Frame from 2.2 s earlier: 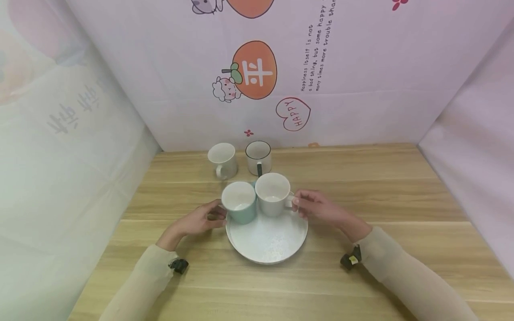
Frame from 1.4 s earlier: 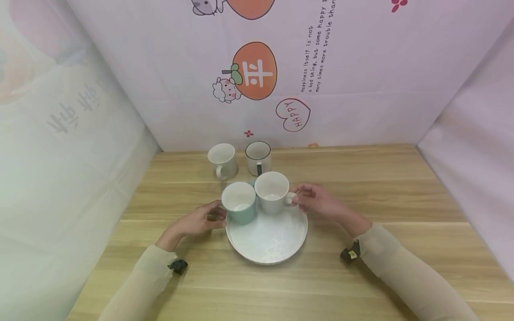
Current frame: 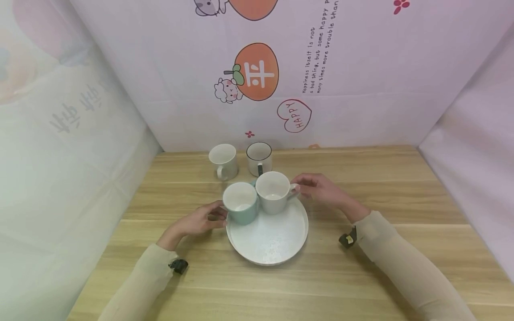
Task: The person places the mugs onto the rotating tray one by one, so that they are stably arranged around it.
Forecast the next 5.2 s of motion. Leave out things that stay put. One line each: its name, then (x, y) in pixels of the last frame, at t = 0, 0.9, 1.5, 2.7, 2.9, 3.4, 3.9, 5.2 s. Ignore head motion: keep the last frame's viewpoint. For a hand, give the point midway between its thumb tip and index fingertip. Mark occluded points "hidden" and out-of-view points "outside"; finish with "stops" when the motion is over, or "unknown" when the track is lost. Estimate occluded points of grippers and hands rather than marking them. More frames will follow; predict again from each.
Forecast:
left hand: (235, 214) (235, 215) (230, 209) (221, 188) (221, 185) (218, 179) (222, 175) (224, 172)
right hand: (298, 187) (302, 188) (307, 195) (307, 205) (307, 206) (307, 206) (307, 207) (308, 210)

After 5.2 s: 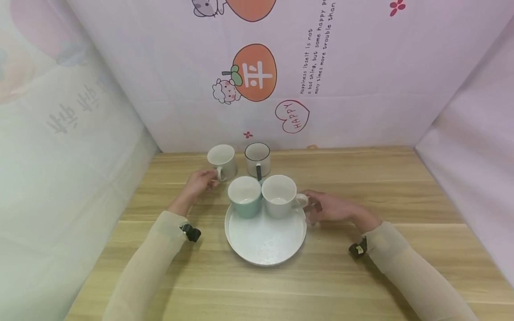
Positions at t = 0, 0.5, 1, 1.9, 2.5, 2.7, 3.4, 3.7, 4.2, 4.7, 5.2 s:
white mug: (222, 162) (223, 162) (223, 162) (222, 163) (222, 164) (221, 164) (217, 166) (216, 167) (213, 165) stops
left hand: (222, 172) (227, 171) (227, 172) (225, 172) (223, 173) (223, 173) (217, 176) (215, 177) (212, 176) (209, 177) (206, 177)

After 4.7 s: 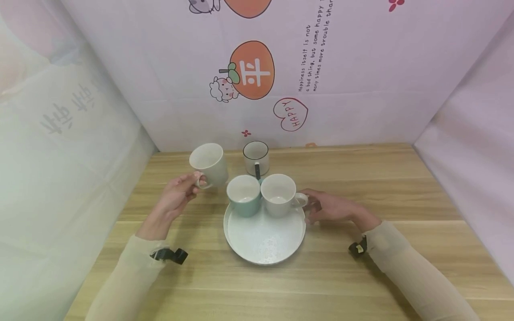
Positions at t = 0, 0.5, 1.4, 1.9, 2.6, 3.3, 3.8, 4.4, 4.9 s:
white mug: (210, 164) (208, 162) (215, 165) (226, 171) (244, 184) (260, 201) (269, 213) (277, 223) (282, 229)
left hand: (206, 177) (204, 177) (208, 181) (219, 189) (233, 204) (247, 223) (255, 234) (266, 244) (272, 248)

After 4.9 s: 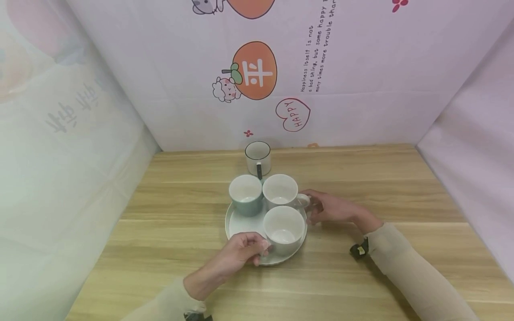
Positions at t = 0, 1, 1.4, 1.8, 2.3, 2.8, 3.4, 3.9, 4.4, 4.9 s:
left hand: (274, 248) (273, 248) (276, 252) (284, 255) (290, 254) (287, 257) (261, 247) (246, 239) (236, 229) (223, 217)

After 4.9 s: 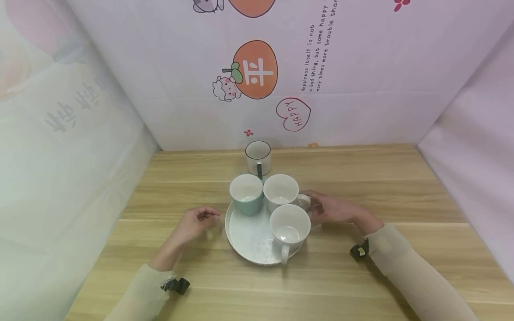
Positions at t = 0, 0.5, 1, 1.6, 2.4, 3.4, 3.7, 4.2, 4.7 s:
left hand: (223, 217) (222, 203) (226, 190) (234, 179) (243, 174) (252, 170) (255, 169) (260, 168) (262, 169)

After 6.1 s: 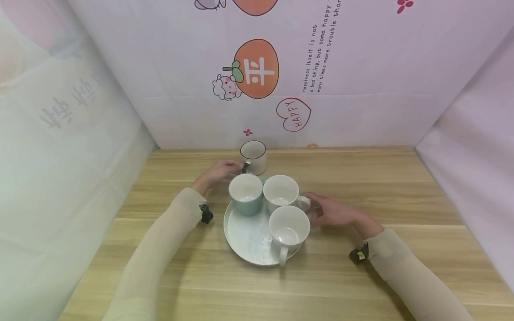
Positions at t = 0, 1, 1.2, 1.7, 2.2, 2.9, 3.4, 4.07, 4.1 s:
white mug with black rim and handle: (254, 157) (252, 157) (253, 157) (253, 157) (252, 157) (242, 157) (235, 155) (228, 153) (228, 153)
left hand: (248, 167) (250, 167) (251, 166) (252, 167) (252, 166) (240, 167) (233, 166) (224, 167) (223, 167)

